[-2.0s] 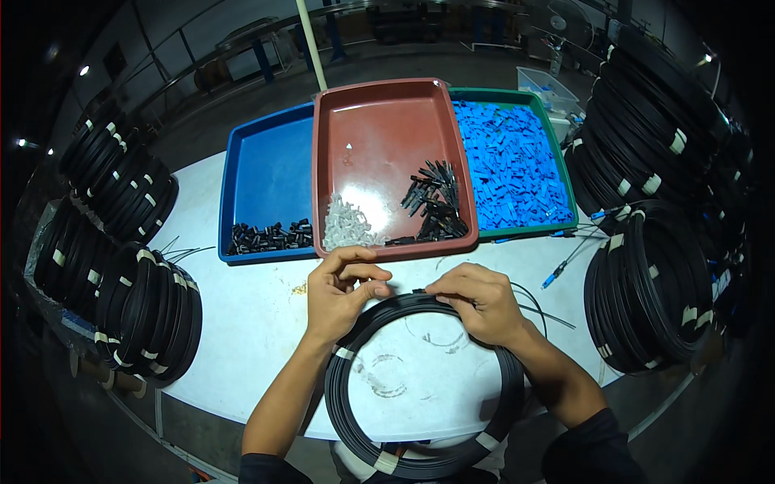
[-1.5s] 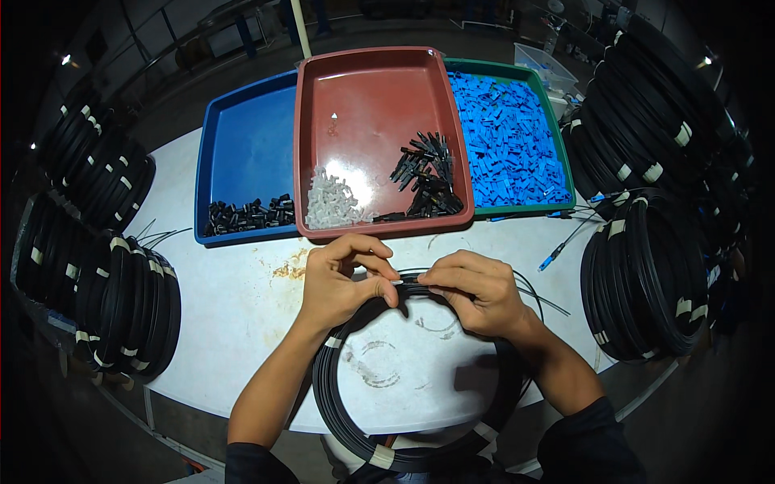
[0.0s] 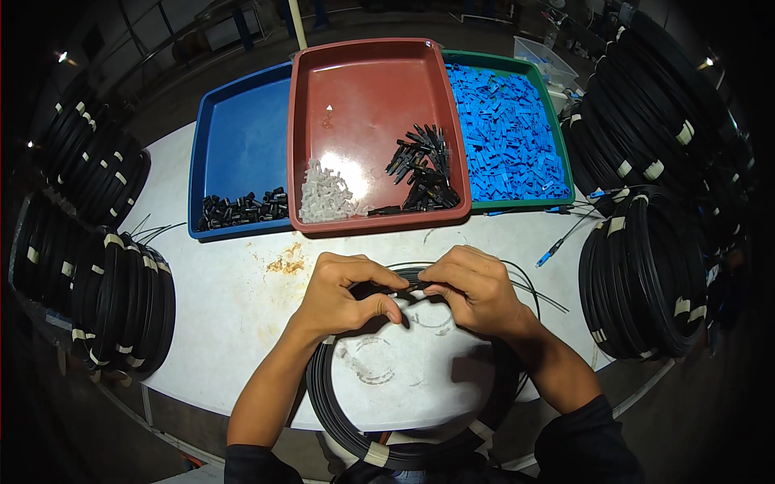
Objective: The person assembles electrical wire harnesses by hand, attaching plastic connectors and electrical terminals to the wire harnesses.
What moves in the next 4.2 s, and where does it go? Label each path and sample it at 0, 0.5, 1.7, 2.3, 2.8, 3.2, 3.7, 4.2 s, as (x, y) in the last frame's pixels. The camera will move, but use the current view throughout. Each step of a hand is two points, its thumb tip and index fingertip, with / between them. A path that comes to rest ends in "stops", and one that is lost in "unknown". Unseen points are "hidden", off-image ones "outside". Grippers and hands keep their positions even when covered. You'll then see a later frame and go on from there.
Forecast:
left hand: (404, 314)/(399, 282) (406, 318)/(398, 290) (402, 319)/(395, 295) (402, 322)/(395, 296) (403, 321)/(396, 294) (400, 316)/(394, 291) (364, 280)/(372, 253) (472, 172)/(471, 158)
right hand: (430, 286)/(428, 277) (431, 297)/(427, 289) (430, 298)/(426, 290) (428, 300)/(426, 292) (427, 299)/(425, 291) (423, 300)/(420, 290) (411, 298)/(407, 284) (404, 305)/(406, 293)

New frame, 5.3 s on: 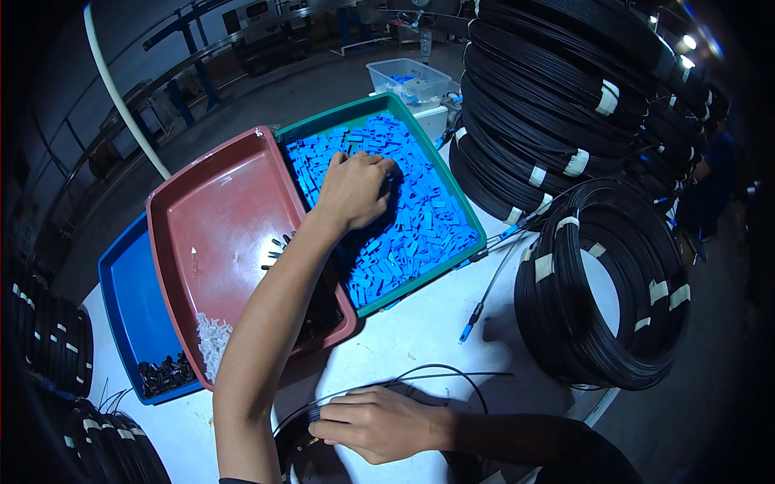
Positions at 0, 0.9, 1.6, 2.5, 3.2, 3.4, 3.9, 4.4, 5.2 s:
coiled black cable with black connector end: (375, 457) (370, 468) outside stops
blue plastic connector housing: hidden hidden (263, 411) (290, 429) (292, 426) (290, 424) (289, 423) (290, 422) (283, 413)
left hand: (379, 193)/(389, 177) (372, 197)/(369, 180) (274, 416)/(263, 398) (303, 425)/(290, 417) (307, 425)/(293, 418) (304, 422)/(291, 415) (304, 421)/(291, 413) (304, 420)/(290, 413) (297, 419)/(274, 409)
right hand: (332, 441)/(318, 429) (335, 443)/(324, 433) (336, 419)/(325, 412) (333, 430)/(317, 425) (331, 435)/(321, 426) (331, 434)/(319, 424) (332, 435)/(317, 425) (331, 434)/(316, 425) (336, 403)/(324, 398)

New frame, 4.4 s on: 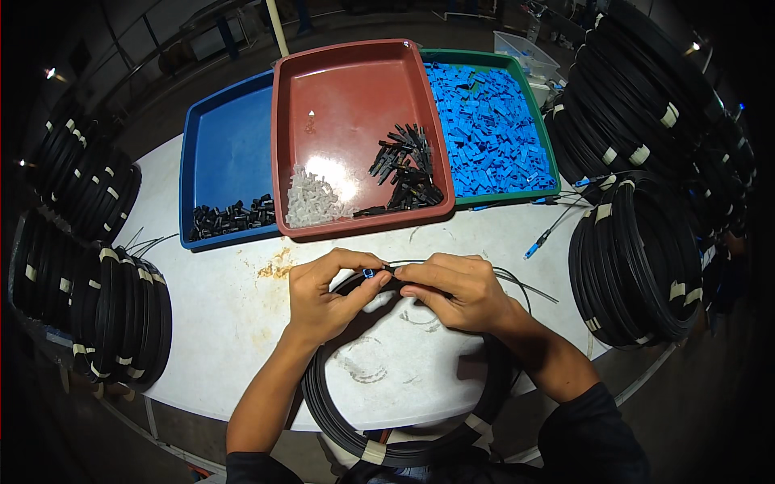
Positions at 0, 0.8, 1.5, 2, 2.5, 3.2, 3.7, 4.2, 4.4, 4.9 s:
blue plastic connector housing: (369, 273) (365, 263) (387, 277) (388, 284) (386, 287) (386, 288) (387, 292) (386, 294) (386, 293) (354, 272)
left hand: (383, 275)/(376, 262) (376, 273)/(359, 256) (394, 284)/(384, 268) (390, 292)/(389, 271) (392, 297)/(387, 278) (393, 295)/(389, 279) (394, 299)/(390, 283) (395, 302)/(390, 288) (395, 301)/(389, 288) (359, 279)/(352, 269)
right hand: (405, 295)/(401, 275) (421, 266)/(417, 253) (411, 277)/(415, 263) (417, 279)/(421, 270) (419, 280)/(417, 273) (424, 279)/(418, 273) (428, 280)/(419, 276) (425, 284)/(420, 280) (425, 284)/(420, 279) (401, 276)/(402, 262)

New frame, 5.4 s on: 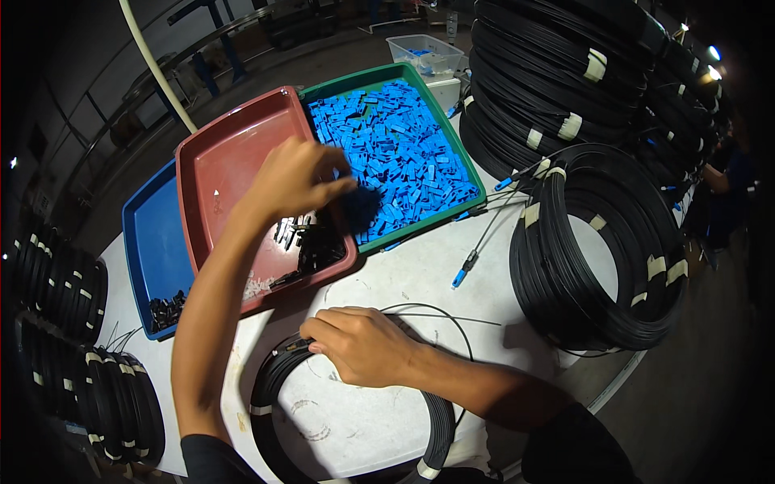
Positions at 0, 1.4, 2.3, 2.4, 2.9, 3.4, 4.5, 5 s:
coiled black cable with black connector end: (352, 414) (346, 414) (339, 428) stops
blue plastic connector housing: hidden hidden (253, 327) (256, 331) (268, 341) (274, 344) (298, 365) (300, 360)
left hand: (337, 190)/(333, 170) (355, 163)/(363, 152) (247, 335)/(249, 311) (254, 339)/(252, 320) (270, 351)/(260, 335) (275, 352)/(268, 340) (307, 370)/(297, 356) (305, 365)/(298, 349)
right hand: (312, 349)/(315, 341) (319, 357)/(317, 345) (329, 342)/(323, 331) (330, 340)/(324, 330) (324, 340)/(319, 328) (323, 342)/(319, 334) (331, 349)/(320, 348) (331, 344)/(320, 346)

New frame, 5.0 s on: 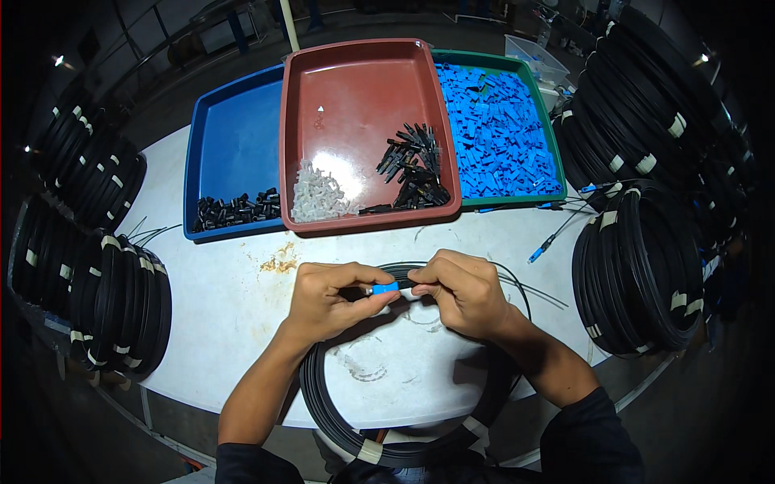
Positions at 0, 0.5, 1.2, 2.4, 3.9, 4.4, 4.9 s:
left hand: (389, 294)/(387, 276) (387, 297)/(384, 279) (392, 297)/(387, 281) (389, 303)/(394, 291) stops
right hand: (423, 278)/(418, 276) (420, 284)/(416, 281) (415, 287)/(418, 281) (416, 288)/(412, 282) (426, 292)/(421, 293) stops

